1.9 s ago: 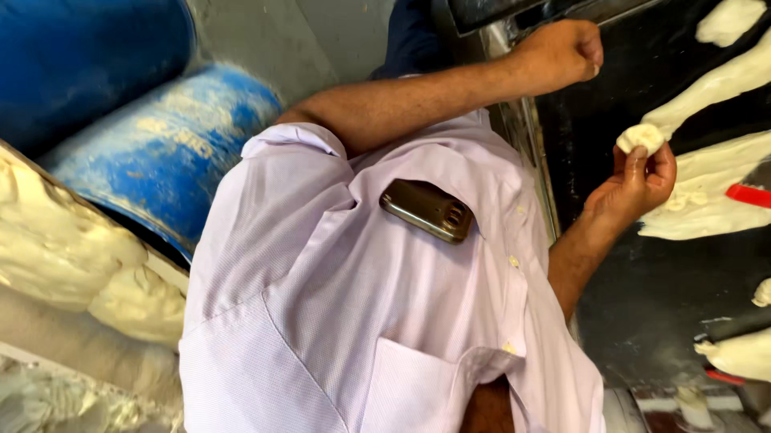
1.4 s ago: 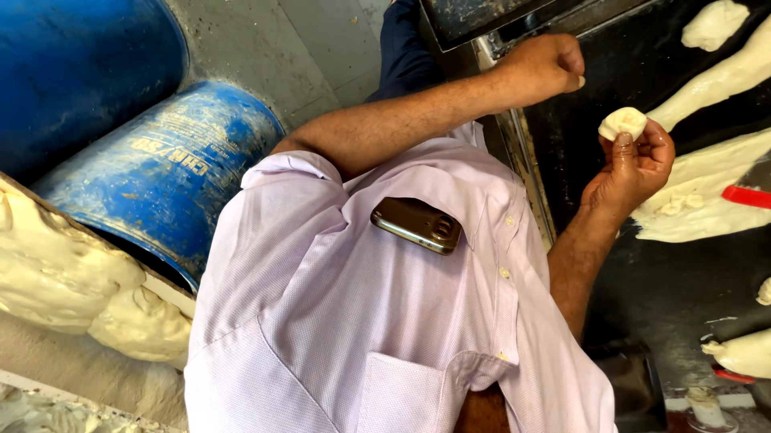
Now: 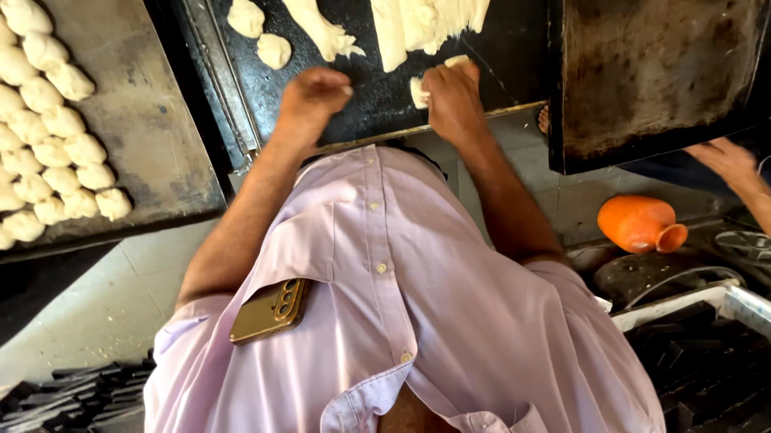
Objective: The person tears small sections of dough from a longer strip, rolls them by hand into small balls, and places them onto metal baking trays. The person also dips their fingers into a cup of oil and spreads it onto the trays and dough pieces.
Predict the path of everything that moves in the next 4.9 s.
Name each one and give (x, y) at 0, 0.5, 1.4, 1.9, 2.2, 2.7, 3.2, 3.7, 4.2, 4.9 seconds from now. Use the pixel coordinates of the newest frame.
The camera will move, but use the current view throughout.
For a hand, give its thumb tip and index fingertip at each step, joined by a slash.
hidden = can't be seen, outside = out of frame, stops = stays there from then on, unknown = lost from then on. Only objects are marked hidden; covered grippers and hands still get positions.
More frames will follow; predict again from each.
small folded dough piece: (424, 90) (324, 82) (323, 74) (403, 92) (387, 79) (376, 66) (324, 69) (341, 61) (376, 60) outside
left hand: (349, 93)/(345, 81) (320, 95)/(316, 71) (325, 80)/(319, 58) (396, 98)/(402, 74) (378, 83)/(382, 54) (393, 83)/(373, 22) (338, 58)/(341, 64) (336, 78)/(328, 33) (364, 66)/(373, 43) (336, 96)/(335, 89)
right hand: (423, 93)/(428, 85) (387, 71)/(387, 58) (369, 100)/(362, 86) (411, 81)/(422, 64) (394, 113)/(393, 96) (389, 66)/(393, 48) (437, 134)/(417, 128) (350, 49)/(354, 42) (385, 81)/(390, 54) outside

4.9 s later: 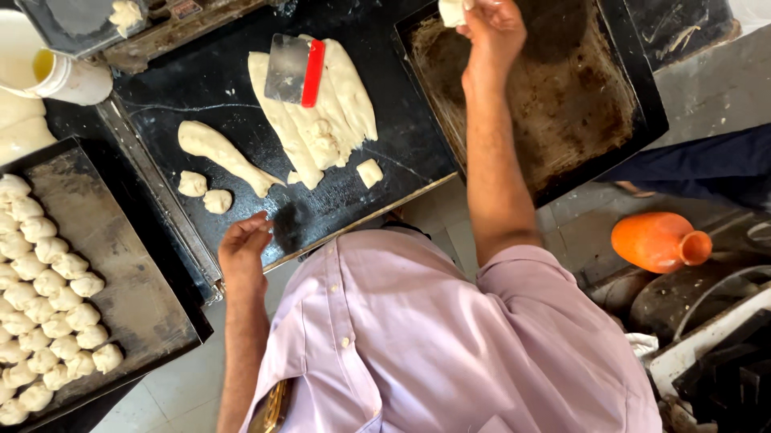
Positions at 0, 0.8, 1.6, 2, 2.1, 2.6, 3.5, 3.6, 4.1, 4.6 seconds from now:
small folded dough piece: (453, 11) (381, 38) stops
small dough ball: (192, 184) (192, 184) (192, 184) (276, 127) (349, 78) (403, 61) (357, 83) stops
small dough ball: (218, 201) (218, 201) (218, 201) (291, 149) (361, 104) (410, 84) (365, 106) stops
small square dough piece: (370, 173) (370, 173) (370, 173) (370, 173) (370, 173) (370, 173) (304, 205) (278, 203) (264, 220) (267, 207)
left hand: (263, 226)/(261, 221) (258, 222)/(257, 218) (232, 268)/(229, 265) (240, 262)/(236, 260) (244, 260)/(241, 257) (260, 243)/(257, 239) (286, 219)/(287, 206) (274, 219)/(268, 210) (257, 226)/(252, 214) (265, 213)/(259, 200)
right hand: (469, 7)/outside (397, 97)/(399, 78) (214, 197)/(192, 157) (281, 132)/(273, 116) (351, 89)/(345, 72) (409, 55)/(409, 40) (319, 172)/(314, 165) (313, 148)/(305, 140) (323, 136)/(314, 127) (368, 142)/(365, 133)

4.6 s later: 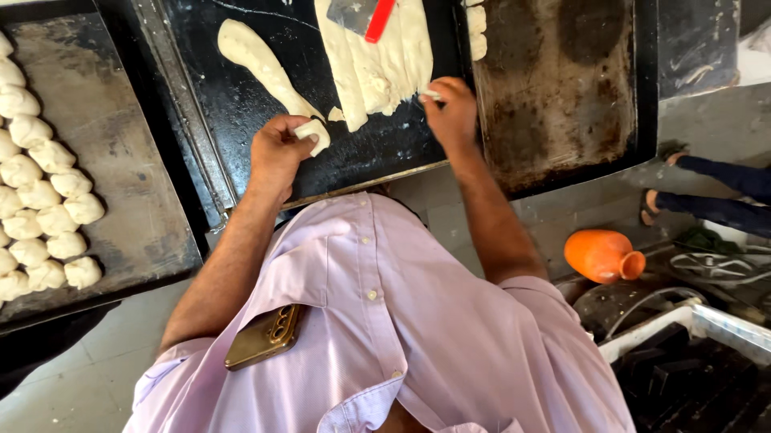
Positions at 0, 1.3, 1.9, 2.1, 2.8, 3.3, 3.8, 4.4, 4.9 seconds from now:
red-handled dough scraper: (361, 14) (361, 14) (361, 14) (361, 14) (361, 14) (361, 14) (361, 14) outside outside
small square dough piece: (313, 135) (348, 142) (347, 137) (339, 141) (479, 102) (482, 62) (477, 57) stops
left hand: (318, 139)/(312, 123) (350, 143)/(351, 124) (348, 155)/(346, 127) (344, 142)/(347, 125) (337, 131)/(338, 121) (338, 136)/(338, 127) (321, 130)/(320, 123) (251, 141)/(249, 136) (198, 190)/(196, 185)
right hand: (431, 92)/(433, 82) (359, 152)/(362, 141) (355, 136)/(359, 131) (353, 152)/(354, 140) (477, 109)/(492, 91) (487, 55)/(494, 57) (415, 73)/(405, 61) outside outside

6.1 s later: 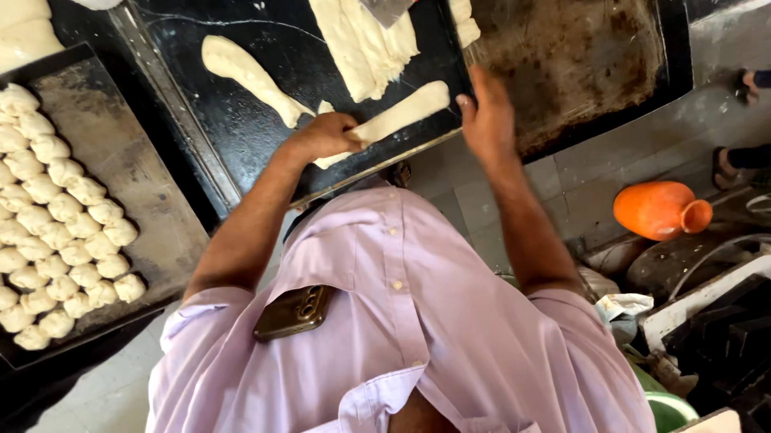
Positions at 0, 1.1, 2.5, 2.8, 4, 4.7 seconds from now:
red-handled dough scraper: (388, 8) hidden (348, 118) (396, 110) (482, 62) (335, 0)
long flat dough strip: (392, 120) (420, 108) (408, 110) (408, 110) hidden hidden
small square dough piece: hidden hidden hidden (336, 138) (309, 150) (329, 122)
left hand: (363, 150)/(354, 137) (362, 148)/(359, 134) (299, 135)/(291, 127) (306, 137)/(300, 130) (318, 153)/(296, 138) (330, 128)/(323, 110)
right hand: (462, 98)/(467, 73) (407, 154)/(384, 137) (363, 118)/(359, 81) (405, 113)/(408, 78) (485, 55)/(506, 18) (468, 35)/(461, 23)

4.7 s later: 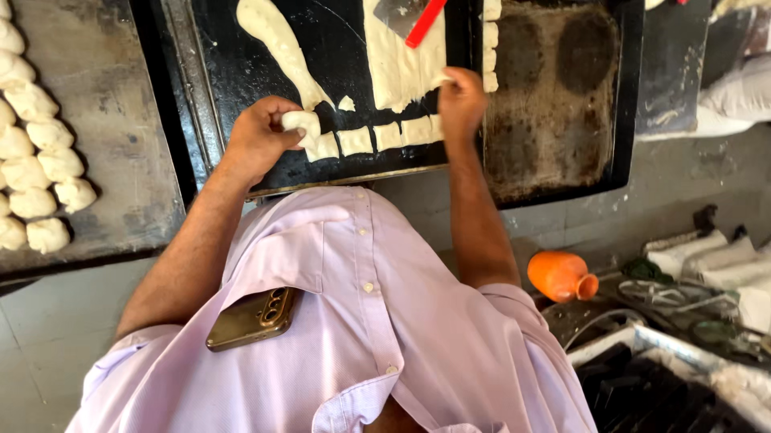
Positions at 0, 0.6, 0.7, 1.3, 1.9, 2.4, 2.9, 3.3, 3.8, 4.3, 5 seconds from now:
small square dough piece: (301, 126) (300, 124) (302, 126) (297, 120) (291, 128) (323, 118) (341, 124) (469, 113) (430, 102) stops
small square dough piece: (322, 147) (322, 147) (322, 147) (322, 147) (322, 147) (322, 147) (322, 147) (322, 147) (263, 141) (242, 126) (255, 122)
small square dough piece: hidden hidden hidden (391, 125) (391, 125) (391, 125) (391, 125) (391, 125) (391, 125) (380, 128) (376, 120)
left hand: (302, 133)/(298, 113) (300, 131)/(296, 106) (304, 135)/(301, 112) (309, 124)/(309, 106) (303, 123)/(299, 120) (324, 128)/(322, 103) (322, 130)/(339, 119) (257, 122)/(260, 109) (257, 154)/(243, 133) (267, 137)/(261, 114) (268, 131)/(264, 120)
right hand: (448, 82)/(445, 70) (314, 124)/(315, 104) (312, 121)/(314, 106) (323, 122)/(317, 106) (362, 139)/(351, 136) (332, 118)/(338, 108) (333, 137)/(338, 112) (465, 120)/(475, 118) (432, 112)/(428, 97) (407, 131)/(403, 125) (391, 119)/(387, 106)

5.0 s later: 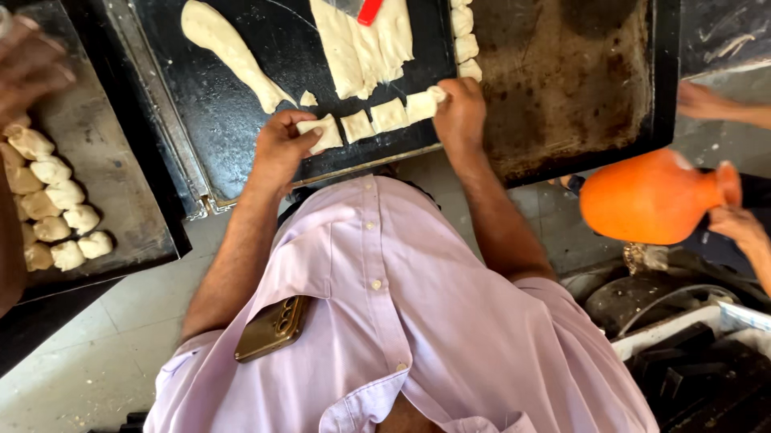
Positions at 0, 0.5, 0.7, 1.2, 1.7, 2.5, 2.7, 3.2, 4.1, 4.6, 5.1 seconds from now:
small square dough piece: (311, 127) (316, 134) (317, 133) (330, 126) (348, 120) (394, 125) (391, 117) (413, 118) (506, 97) (486, 89) (486, 89)
small square dough piece: (328, 137) (328, 137) (328, 137) (328, 137) (328, 137) hidden hidden hidden (345, 133) (347, 130) (337, 119)
small square dough piece: (425, 103) (448, 108) (457, 79) (432, 80) (440, 80) stops
left hand: (321, 131)/(316, 120) (323, 133)/(315, 123) (322, 133)/(314, 122) (333, 128)/(328, 116) (352, 122)/(349, 107) (374, 126)/(381, 105) (384, 127)/(390, 100) (393, 119)/(400, 103) (341, 133)/(324, 115) (350, 140)/(343, 126) (341, 129)/(334, 112)
right hand: (441, 99)/(436, 86) (459, 99)/(463, 88) (470, 81)/(479, 72) (427, 101)/(430, 102) (409, 135)/(409, 116) (393, 137)/(396, 129) (393, 115)/(392, 98) (406, 139)/(407, 124) (491, 99)/(497, 94) (487, 103)/(485, 95) (392, 71)/(391, 65)

